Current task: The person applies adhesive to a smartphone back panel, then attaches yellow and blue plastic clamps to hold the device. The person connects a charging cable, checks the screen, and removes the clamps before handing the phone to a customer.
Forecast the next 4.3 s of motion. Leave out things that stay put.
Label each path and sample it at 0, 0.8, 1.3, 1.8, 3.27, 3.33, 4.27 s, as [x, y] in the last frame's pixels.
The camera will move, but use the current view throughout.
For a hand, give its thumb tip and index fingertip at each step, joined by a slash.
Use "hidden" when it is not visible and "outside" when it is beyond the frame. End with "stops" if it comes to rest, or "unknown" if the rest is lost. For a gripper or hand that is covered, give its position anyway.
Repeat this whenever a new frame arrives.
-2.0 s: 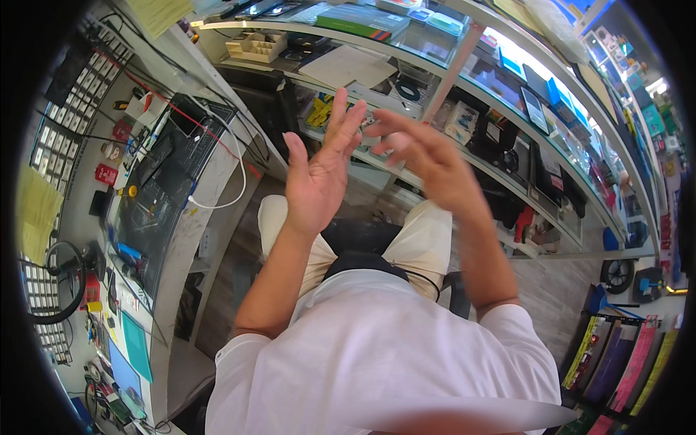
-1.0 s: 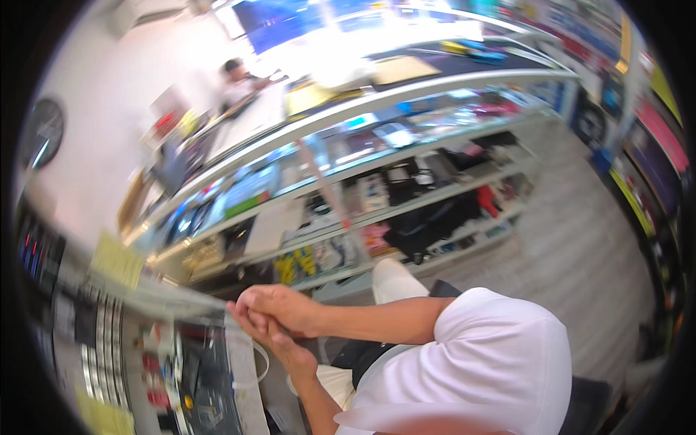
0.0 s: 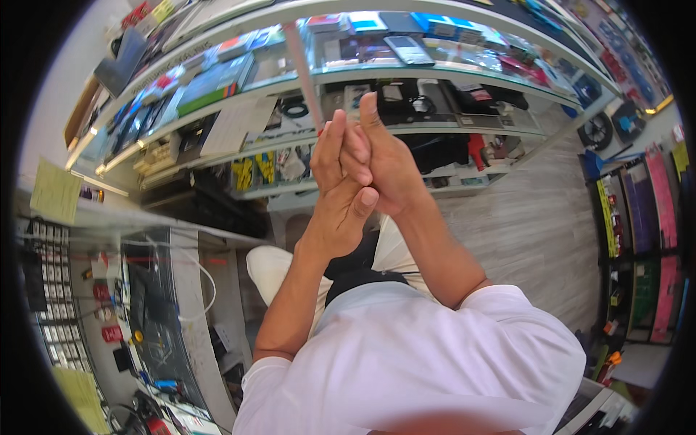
left hand: [369, 192]/[372, 143] [189, 220]/[213, 164] [166, 284]/[190, 290] [164, 286]/[168, 261] unknown
right hand: [374, 103]/[355, 154] [258, 156]/[212, 156] [191, 266]/[174, 257] [216, 324]/[184, 295] [531, 6]/[548, 18] [534, 10]/[548, 19] unknown

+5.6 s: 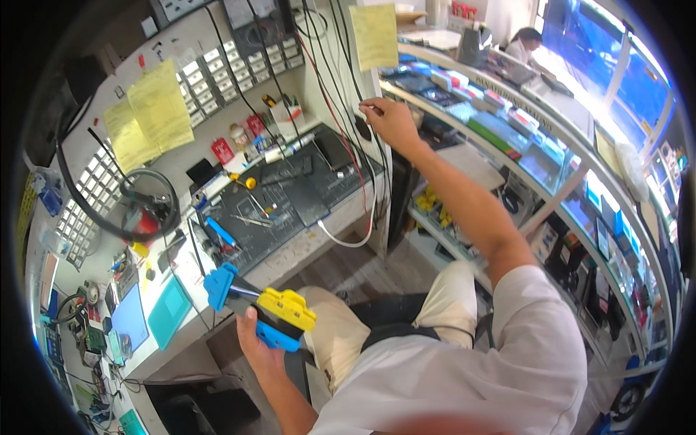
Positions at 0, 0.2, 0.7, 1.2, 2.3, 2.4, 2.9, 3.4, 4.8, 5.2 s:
smartphone with yellow and blue side clamps: [262, 311] [259, 301] [288, 278] [272, 255] [350, 197] [351, 196] [348, 188] [328, 205] [323, 207] [329, 209]
blue plastic clamp: [221, 285] [219, 276] [249, 251] [228, 215] [303, 168] [302, 165] [292, 155] [281, 187] [275, 187] [281, 185]
black charging cable: [364, 122] [364, 122] [339, 39] [416, 245] [419, 237] [421, 238] [422, 237] [399, 236] [394, 261] [405, 246]
left hand: [251, 311]/[254, 293] [251, 304]/[254, 287] [277, 285]/[276, 268] [254, 246]/[268, 230] [320, 185]/[332, 168] [320, 183]/[333, 167] [323, 181]/[338, 164] [299, 204]/[322, 188] [306, 205]/[310, 191] [316, 207]/[319, 196]
right hand: [363, 107]/[365, 104] [346, 61]/[348, 52] [333, 32]/[343, 39] [414, 255]/[410, 255] [413, 246]/[416, 225] [412, 246]/[417, 226] [412, 239]/[415, 224] [388, 246]/[388, 218] [420, 262]/[409, 266] [423, 254]/[415, 255]

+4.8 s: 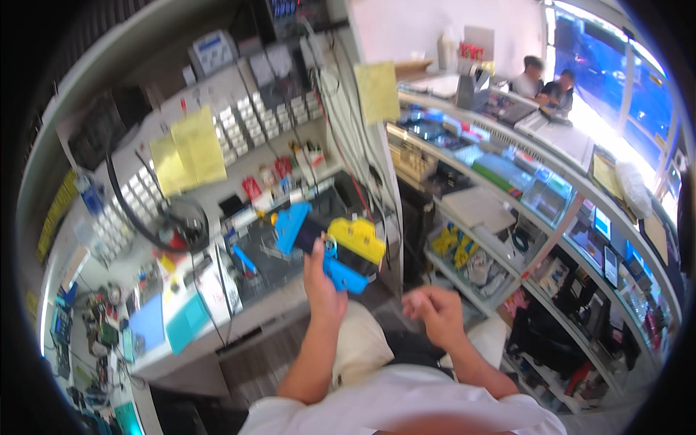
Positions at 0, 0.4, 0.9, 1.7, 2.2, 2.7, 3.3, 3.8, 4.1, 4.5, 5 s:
smartphone with yellow and blue side clamps: [329, 246] [334, 245] [338, 246] [340, 246] [349, 256] [365, 263] [380, 268] [381, 268] [381, 268] [382, 269] [367, 274]
blue plastic clamp: [290, 226] [295, 222] [300, 223] [305, 223] [315, 224] [342, 224] [367, 215] [374, 210] [375, 214] [375, 220] [358, 235]
black charging cable: [397, 299] [401, 286] [401, 284] [403, 291] [403, 305] [399, 320] stops
left hand: [317, 243]/[322, 232] [323, 245]/[328, 236] [309, 248]/[326, 232] [311, 248]/[330, 233] [316, 251]/[337, 234] [355, 255]/[362, 247] [377, 262]/[380, 258] [378, 262]/[381, 257] [378, 264]/[381, 259] [379, 264]/[382, 259] [359, 266]/[361, 256]
right hand: [413, 297]/[404, 301] [416, 289]/[410, 290] [418, 287]/[412, 289] [415, 284]/[410, 286] [430, 253]/[422, 255] [370, 220]/[371, 219] [350, 201]/[363, 205] [361, 189]/[373, 200] [360, 194]/[375, 204] [363, 201]/[376, 208] [355, 224]/[363, 216]

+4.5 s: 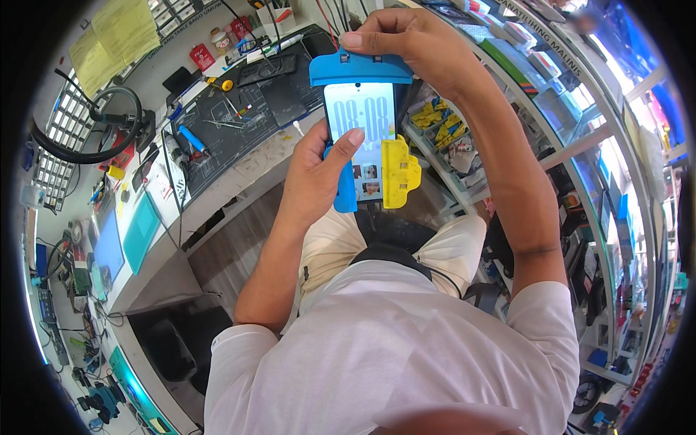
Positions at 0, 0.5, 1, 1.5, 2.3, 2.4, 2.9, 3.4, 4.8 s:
smartphone with yellow and blue side clamps: [363, 138] [341, 144] [354, 123] [359, 115] [357, 110] [354, 107] [330, 96] [331, 104] [321, 110]
blue plastic clamp: [360, 69] [332, 89] [338, 68] [331, 64] [324, 60] [318, 59] [284, 59] [284, 57] [278, 67]
black charging cable: [375, 223] [377, 215] [379, 209] [404, 202] [394, 182] [400, 182] [422, 192] [398, 174] [394, 172]
left hand: [361, 131]/[363, 125] [331, 133]/[333, 120] [327, 109]/[345, 108] [331, 112]/[342, 106] [349, 103]/[352, 97] [347, 104]/[345, 92] [323, 90]/[324, 82] [305, 91]/[318, 84] [270, 108]/[303, 86]
right hand: [344, 41]/[362, 54] [329, 70]/[340, 66] [473, 131]/[452, 134] [442, 163]/[422, 163] [405, 179]/[404, 180] [402, 178]/[403, 180] [416, 197]/[418, 199] [390, 178]/[392, 175] [406, 163]/[405, 163]

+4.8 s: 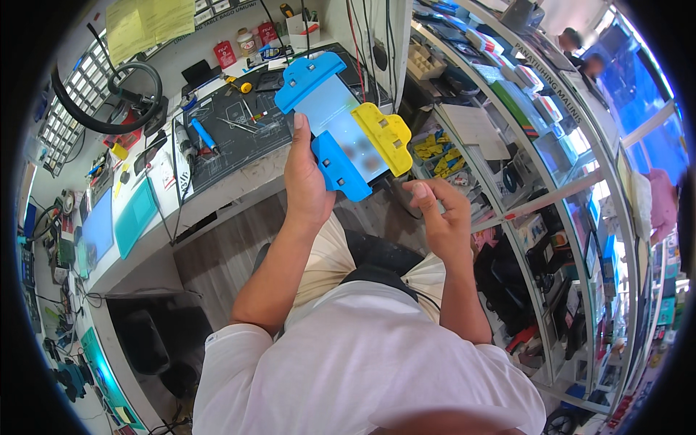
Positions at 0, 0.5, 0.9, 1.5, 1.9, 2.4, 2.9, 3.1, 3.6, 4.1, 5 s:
smartphone with yellow and blue side clamps: [343, 128] [339, 128] [337, 131] [344, 167] [371, 165] [366, 162] [349, 161] [343, 164] [331, 175] [346, 174] [359, 172]
blue plastic clamp: [309, 79] [306, 80] [305, 85] [343, 115] [392, 62] [452, 141] [435, 208] [424, 209] [412, 201] [436, 179] [432, 174]
black charging cable: [400, 197] [397, 195] [391, 208] [357, 244] [390, 244] [391, 246] [376, 248] [372, 253] [359, 278] [361, 270] [373, 257]
left hand: [296, 117]/[328, 103] [296, 121]/[326, 105] [302, 124]/[324, 116] [321, 147]/[335, 142] [336, 151]/[358, 157] [330, 143]/[353, 147] [314, 143]/[340, 141] [306, 146]/[336, 146] [296, 152]/[333, 147] [306, 147]/[342, 142] [324, 146]/[350, 148]
right hand: [413, 189]/[410, 190] [412, 188]/[408, 190] [424, 165]/[417, 163] [334, 96]/[350, 104] [410, 53]/[399, 56] [463, 119]/[445, 126] [431, 174]/[415, 171] [415, 180]/[400, 165] [399, 169]/[391, 164] [406, 144]/[406, 153] [438, 162]/[428, 154]

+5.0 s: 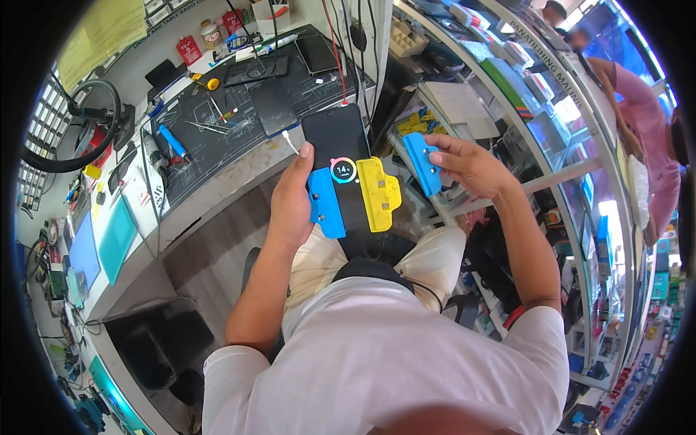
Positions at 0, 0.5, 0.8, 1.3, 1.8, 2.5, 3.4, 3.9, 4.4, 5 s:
smartphone with yellow and blue side clamps: [343, 169] [351, 174] [344, 174] [344, 177] [350, 175] [574, 61] [609, 101] stops
blue plastic clamp: [423, 164] [375, 84] [337, 91] [327, 110] [338, 110] [577, 28] [614, 98] [615, 106] stops
black charging cable: [364, 252] [373, 258] [365, 260] [362, 261] [361, 260] [459, 82] [562, 117] [562, 102] stops
left hand: [302, 146]/[331, 144] [315, 149]/[344, 150] [309, 146]/[339, 152] [311, 147]/[339, 148] [310, 150]/[337, 151] [515, 2]/[526, 30] [608, 74]/[588, 74] [616, 77]/[596, 62] [559, 324]/[548, 330] [566, 372]/[557, 370]
right hand: [430, 153]/[417, 143] [391, 69]/[380, 57] [345, 75]/[339, 63] [331, 96]/[322, 75] [337, 89]/[333, 66] [497, 227]/[482, 219] [496, 313]/[489, 304] [499, 342]/[494, 332] [539, 384]/[541, 364] [557, 383]/[556, 362]

